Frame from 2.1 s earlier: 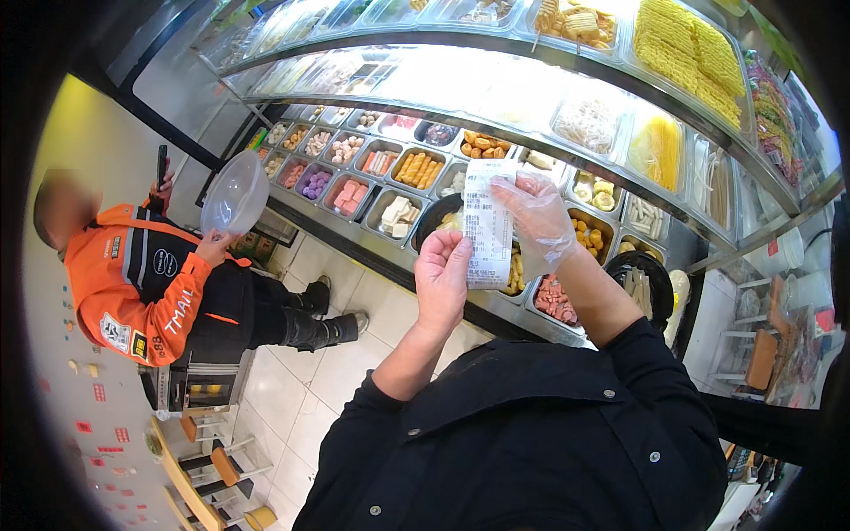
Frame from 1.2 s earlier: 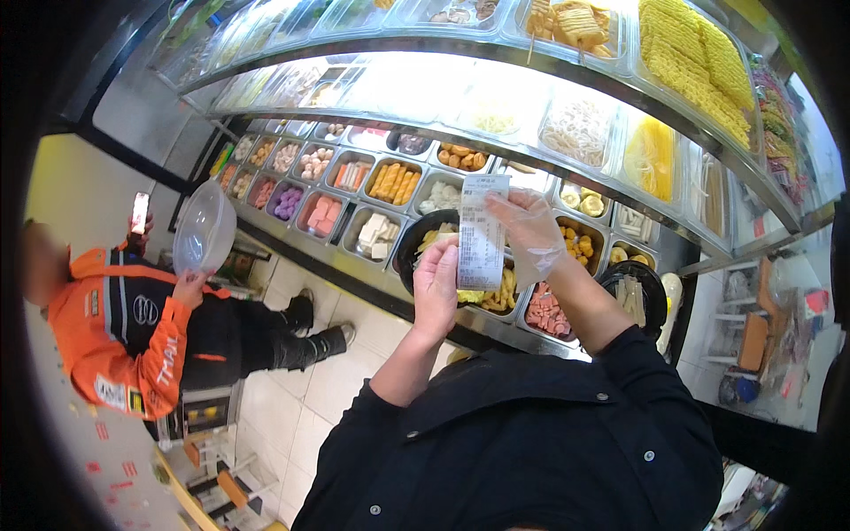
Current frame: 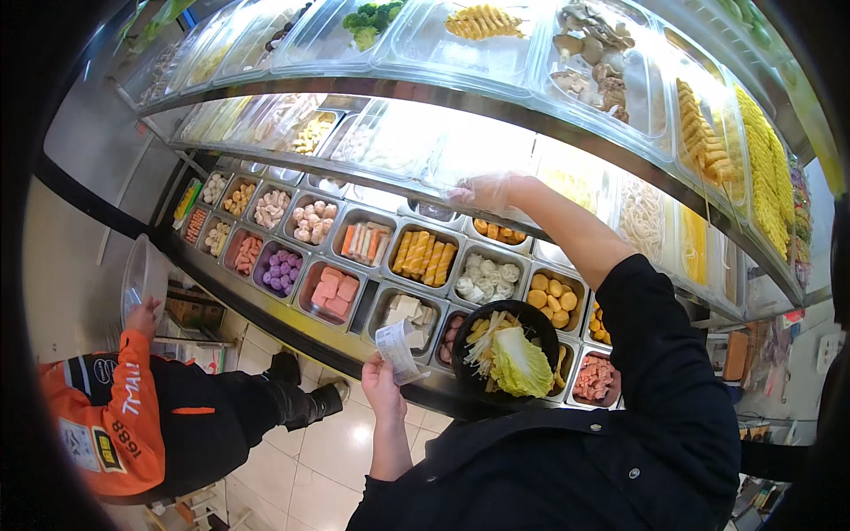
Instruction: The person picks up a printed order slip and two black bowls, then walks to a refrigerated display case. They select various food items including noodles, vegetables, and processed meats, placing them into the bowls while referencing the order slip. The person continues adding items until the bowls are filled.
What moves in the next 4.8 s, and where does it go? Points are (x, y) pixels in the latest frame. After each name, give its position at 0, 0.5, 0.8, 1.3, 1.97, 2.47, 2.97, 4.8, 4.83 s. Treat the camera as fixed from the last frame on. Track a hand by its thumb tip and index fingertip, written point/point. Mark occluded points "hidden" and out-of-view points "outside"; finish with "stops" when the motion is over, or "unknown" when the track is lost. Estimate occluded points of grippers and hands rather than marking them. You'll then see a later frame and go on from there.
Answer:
printed order slip: (397, 352) (397, 357) (395, 360) (395, 360) (397, 356) (391, 367) (400, 388) (429, 406) (425, 404)
bundle of translucent white noodles: hidden hidden (495, 169) (496, 160) (497, 146) (478, 118) (528, 145) (638, 378) (638, 378)
left hand: (388, 359)/(385, 350) (387, 361)/(384, 354) (383, 365)/(382, 358) (386, 366)/(382, 359) (388, 361)/(384, 354) (382, 374)/(378, 365) (388, 397)/(384, 387) (418, 414)/(415, 403) (415, 412)/(412, 402)
right hand: (450, 196)/(460, 195) (460, 200)/(468, 192) (481, 160)/(480, 159) (481, 191)/(476, 189) (487, 118)/(479, 126) (470, 134)/(472, 134) (538, 151)/(530, 145) (659, 375)/(664, 370) (659, 373)/(663, 369)

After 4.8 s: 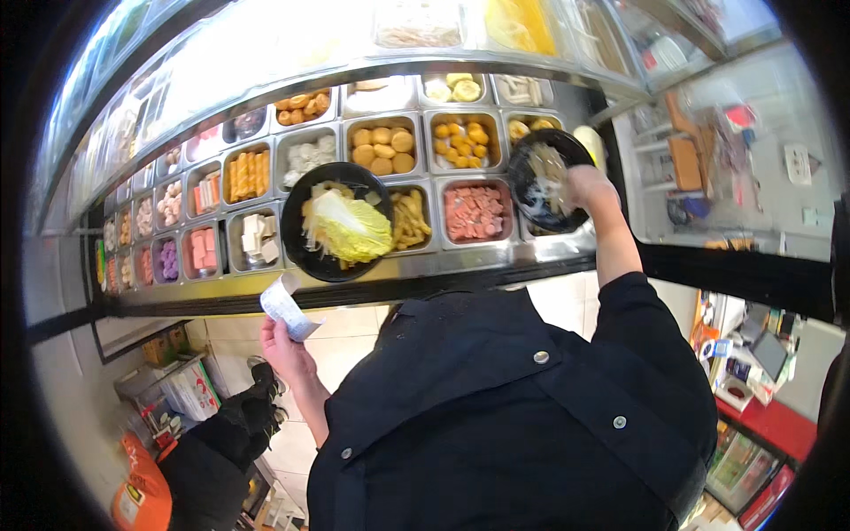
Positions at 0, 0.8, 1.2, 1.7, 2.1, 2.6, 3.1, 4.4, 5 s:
printed order slip: (287, 309) (260, 303) (263, 295) (260, 289) (261, 290) (262, 293) (262, 292) (259, 297) (253, 300)
left hand: (279, 321)/(274, 312) (255, 314)/(251, 309) (257, 303)/(254, 299) (256, 298)/(252, 294) (255, 299)/(253, 296) (257, 302)/(255, 299) (257, 301)/(254, 298) (253, 306)/(250, 301) (245, 311)/(242, 304)
right hand: (561, 184)/(566, 178) (236, 81)/(229, 83) (252, 79)/(253, 76) (243, 25)/(241, 36) (239, 17)/(237, 28) (260, 62)/(256, 61) (240, 55)/(248, 57) (239, 26)/(238, 23) (348, 43)/(343, 35)

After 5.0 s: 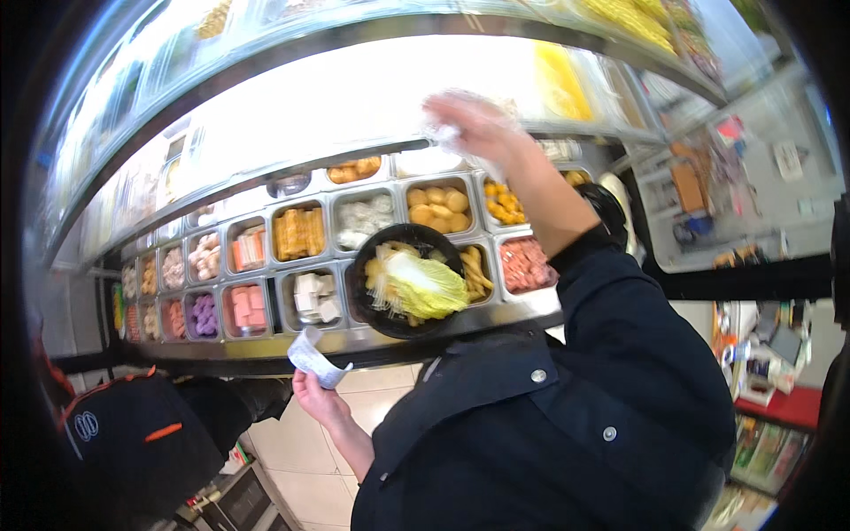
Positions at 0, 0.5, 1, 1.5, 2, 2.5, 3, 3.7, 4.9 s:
printed order slip: (316, 360) (378, 327) (424, 346) (429, 363) (423, 360) (412, 350) (374, 345) (339, 329) (418, 356)
bundle of translucent white noodles: (440, 131) (597, 237) (621, 215) hidden hidden hidden hidden hidden hidden
left hand: (309, 371)/(303, 364) (368, 339)/(361, 329) (412, 357)/(407, 347) (421, 376)/(415, 368) (415, 374)/(408, 365) (405, 361)/(398, 352) (365, 359)/(358, 351) (332, 344)/(323, 332) (395, 373)/(391, 368)
right hand: (434, 110)/(425, 101) (604, 225)/(599, 235) (627, 216)/(623, 215) (580, 239)/(575, 234) (574, 236)/(572, 224) (605, 213)/(602, 215) (377, 106)/(370, 100) (287, 143)/(284, 134) (451, 266)/(454, 268)

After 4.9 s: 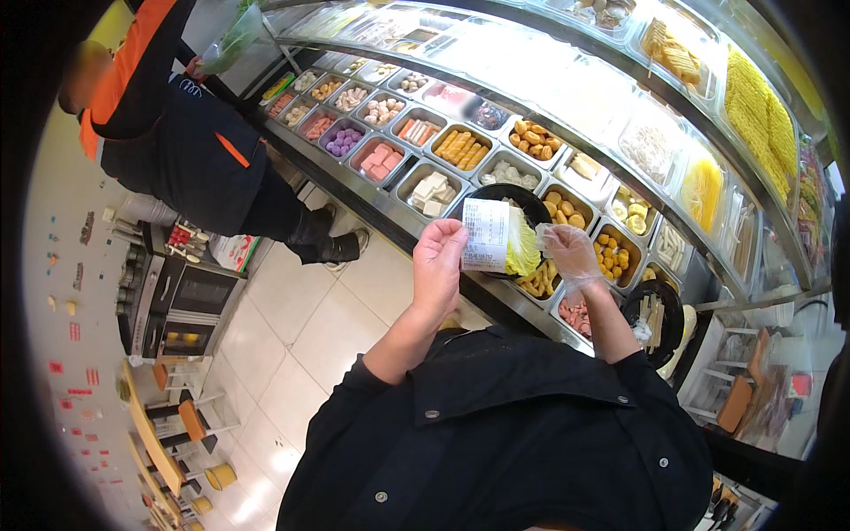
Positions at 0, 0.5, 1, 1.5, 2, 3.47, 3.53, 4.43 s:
printed order slip: (485, 235) (419, 203) (410, 191) (368, 175) (330, 172) (321, 190) (322, 191) (312, 189)
left hand: (462, 230)/(462, 226) (398, 198)/(402, 190) (392, 187)/(395, 179) (352, 174)/(353, 168) (318, 173)/(318, 170) (309, 192)/(308, 189) (309, 192)/(307, 190) (300, 192)/(299, 190)
right hand: (546, 232)/(545, 239) (481, 200)/(478, 210) (491, 214)/(498, 215) (444, 166)/(446, 163) (361, 106)/(367, 106) (347, 103)/(349, 101) (348, 100)/(350, 98) (364, 93)/(365, 94)

